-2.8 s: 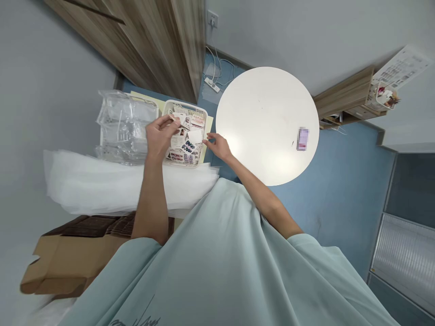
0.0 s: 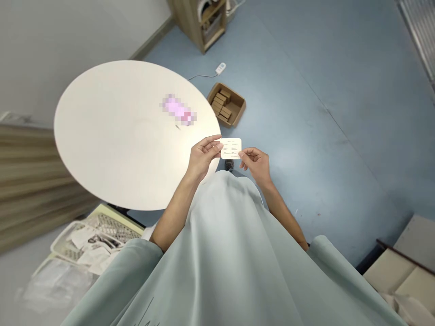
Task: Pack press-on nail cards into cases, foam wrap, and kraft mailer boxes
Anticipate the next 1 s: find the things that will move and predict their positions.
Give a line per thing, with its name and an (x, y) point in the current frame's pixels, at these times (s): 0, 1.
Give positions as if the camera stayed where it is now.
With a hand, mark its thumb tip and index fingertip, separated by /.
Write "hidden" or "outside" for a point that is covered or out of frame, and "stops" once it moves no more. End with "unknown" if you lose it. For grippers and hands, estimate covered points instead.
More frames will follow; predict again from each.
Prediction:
white press-on nail card: (230, 149) (158, 212)
left hand: (224, 144)/(221, 137) (141, 226)/(150, 197)
right hand: (236, 151)/(240, 156) (155, 212)/(172, 202)

